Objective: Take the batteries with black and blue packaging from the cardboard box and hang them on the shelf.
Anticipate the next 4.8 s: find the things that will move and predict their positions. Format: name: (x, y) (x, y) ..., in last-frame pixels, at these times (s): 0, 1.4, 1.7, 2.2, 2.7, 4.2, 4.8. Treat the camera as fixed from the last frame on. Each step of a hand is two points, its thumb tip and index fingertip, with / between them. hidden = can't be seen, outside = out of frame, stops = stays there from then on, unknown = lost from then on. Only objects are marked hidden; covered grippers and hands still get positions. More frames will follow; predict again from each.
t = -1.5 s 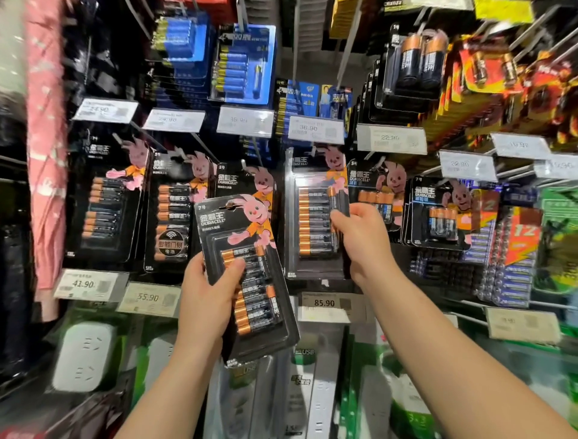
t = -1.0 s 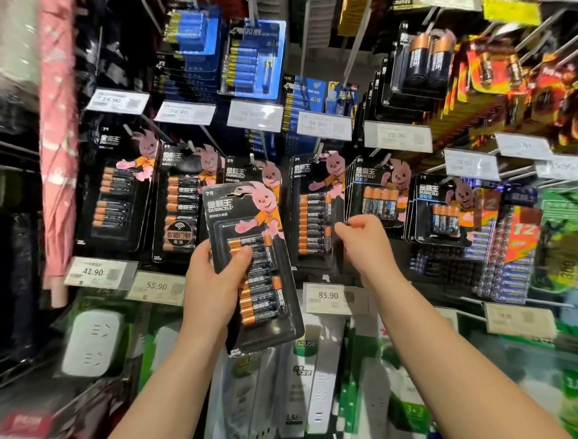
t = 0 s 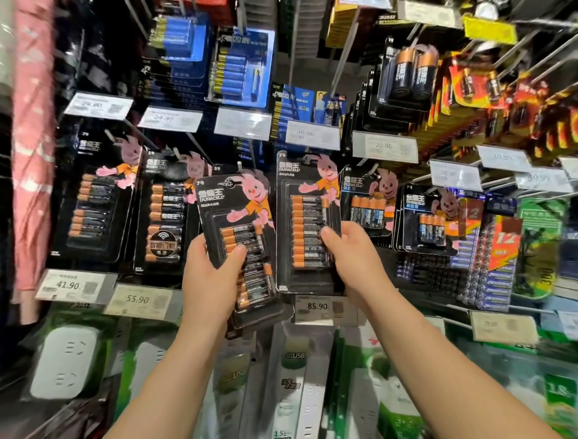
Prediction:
black Duracell battery pack: (244, 252) (301, 224) (303, 220) (313, 229) hidden hidden hidden
left hand: (242, 243)/(233, 231) (269, 224)/(259, 212) (270, 231)/(256, 213) (335, 288)/(335, 278) outside outside outside
right hand: (321, 223)/(323, 230) (312, 235)/(312, 227) (316, 228)/(319, 223) (352, 261)/(360, 251) outside outside outside

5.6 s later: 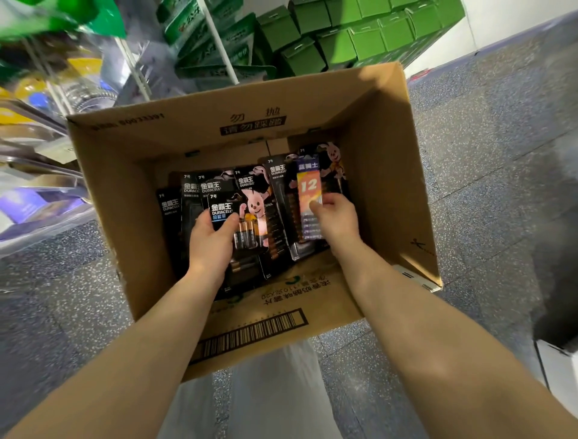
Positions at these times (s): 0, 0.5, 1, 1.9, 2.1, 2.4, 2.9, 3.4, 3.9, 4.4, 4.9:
small black and blue Duracell battery pack: (238, 224) (228, 205) (219, 210) (214, 219) (215, 215) hidden hidden hidden hidden hidden hidden
blue and orange 12-battery pack: (310, 199) (255, 219) (244, 217) (240, 227) (243, 227) hidden hidden hidden hidden hidden hidden
black Duracell battery pack: (332, 172) (332, 172) (315, 191) (297, 205) (271, 219) (236, 223) (230, 229) (226, 244) hidden hidden hidden
black Duracell battery pack: (284, 208) (284, 208) (284, 208) (284, 208) (284, 208) (284, 208) (297, 207) (305, 208) hidden hidden hidden
left hand: (235, 212)/(232, 203) (254, 200)/(243, 195) (241, 202)/(229, 195) (237, 215)/(226, 207) (243, 211)/(235, 204) (255, 213)/(242, 200) (247, 219)/(232, 206) (239, 224)/(224, 209) (53, 204)/outside unknown
right hand: (312, 201)/(316, 198) (268, 214)/(262, 225) (312, 207)/(320, 194) (311, 194)/(309, 185) (289, 208)/(286, 198) (259, 214)/(259, 201) (294, 208)/(327, 202) (297, 211)/(315, 198) (337, 196)/(347, 161) unknown

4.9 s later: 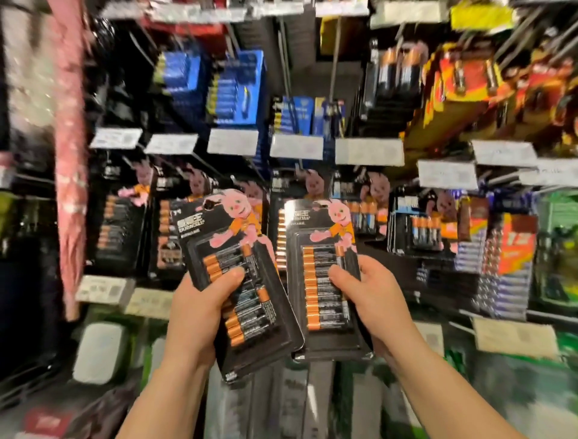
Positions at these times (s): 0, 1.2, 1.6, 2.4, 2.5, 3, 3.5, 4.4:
small black and blue Duracell battery pack: hidden hidden hidden (217, 266) (217, 267) (218, 266) (199, 256) (388, 251)
blue and orange 12-battery pack: hidden hidden hidden hidden (210, 242) (224, 249) (228, 261) (435, 267)
black Duracell battery pack: (237, 284) (230, 288) (238, 277) (252, 269) (256, 265) (271, 258) (299, 225) (294, 234)
black Duracell battery pack: (325, 279) (292, 232) (267, 217) (267, 217) (267, 217) (267, 217) hidden hidden
left hand: (247, 276)/(238, 266) (232, 273)/(228, 259) (242, 263)/(236, 248) (251, 264)/(245, 255) (250, 264)/(243, 254) (243, 259)/(243, 255) (223, 250)/(217, 247) (423, 249)/(406, 240)
right hand: (328, 269)/(327, 267) (304, 225)/(306, 230) (288, 269)/(297, 255) (272, 270)/(279, 264) (274, 266)/(281, 261) (286, 262)/(299, 252) (311, 235)/(327, 224) (421, 293)/(435, 272)

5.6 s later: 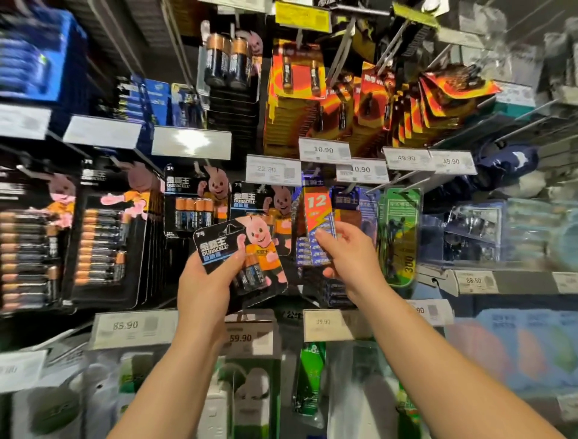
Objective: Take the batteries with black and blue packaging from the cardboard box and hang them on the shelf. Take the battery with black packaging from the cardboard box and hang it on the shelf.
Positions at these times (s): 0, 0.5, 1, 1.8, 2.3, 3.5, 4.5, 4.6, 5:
small black and blue Duracell battery pack: (240, 261) (198, 275) (259, 228) (257, 221) hidden hidden hidden hidden hidden
blue and orange 12-battery pack: (317, 223) (304, 223) (304, 223) (304, 223) hidden hidden hidden hidden hidden
left hand: (243, 251)/(234, 240) (204, 262)/(198, 251) (227, 247)/(214, 234) (266, 354)/(260, 339) outside outside outside outside outside
right hand: (317, 226)/(321, 221) (302, 260)/(309, 264) (262, 231)/(264, 234) (295, 274)/(301, 286) outside outside outside outside outside

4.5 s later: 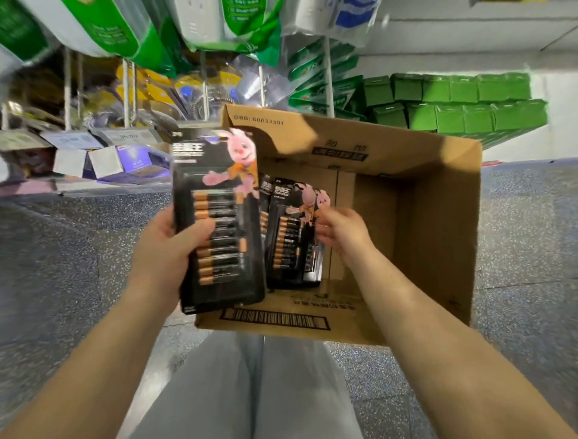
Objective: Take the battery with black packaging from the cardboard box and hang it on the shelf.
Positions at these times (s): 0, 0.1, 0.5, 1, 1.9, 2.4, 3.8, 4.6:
black Duracell battery pack: (218, 220) (200, 227) (185, 233) (186, 234) hidden hidden hidden hidden
black Duracell battery pack: (289, 235) (289, 234) (294, 235) (318, 227) (188, 241) (190, 239) (145, 186) hidden
black Duracell battery pack: (266, 213) (266, 213) (266, 213) (266, 213) (270, 229) (292, 218) (198, 243) (152, 190)
black Duracell battery pack: hidden hidden hidden hidden (308, 249) hidden (300, 239) (198, 234)
left hand: (218, 223)/(214, 207) (195, 232)/(196, 214) (183, 236)/(179, 216) (184, 237)/(183, 214) (198, 252)/(187, 227) (190, 245)/(186, 223) (185, 243)/(191, 226) (171, 236)/(183, 213)
right hand: (318, 205)/(323, 208) (297, 221)/(314, 220) (289, 237)/(323, 233) (322, 224)/(328, 212) (291, 219)/(305, 224) (296, 215)/(297, 207) (289, 243)/(320, 238) (222, 211)/(218, 195)

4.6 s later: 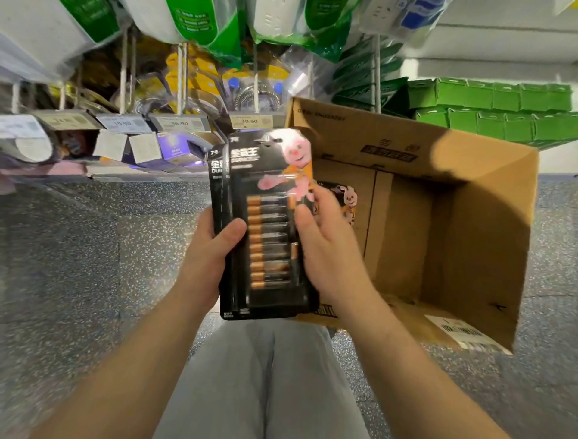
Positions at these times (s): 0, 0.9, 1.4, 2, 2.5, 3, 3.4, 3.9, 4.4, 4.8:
black Duracell battery pack: (271, 222) (243, 232) (244, 232) (195, 170) hidden hidden hidden hidden hidden hidden
black Duracell battery pack: hidden (311, 232) (359, 214) (243, 224) stops
black Duracell battery pack: hidden hidden hidden hidden (295, 227) (294, 227) (305, 226) (294, 227) (333, 226) (333, 234)
left hand: (248, 222)/(243, 201) (239, 241)/(233, 214) (244, 232)/(229, 208) (241, 253)/(239, 213) (241, 255)/(240, 218) (242, 250)/(238, 216) (241, 254)/(238, 220) (246, 252)/(241, 219) (254, 247)/(243, 226) (248, 251)/(242, 221)
right hand: (297, 200)/(290, 186) (306, 220)/(309, 224) (389, 184)/(383, 196) (284, 194)/(293, 223) (309, 225)/(315, 224) (297, 223)/(311, 217) (311, 224)/(323, 218) (291, 225)/(327, 216) (328, 231)/(344, 218) (316, 235)/(350, 229)

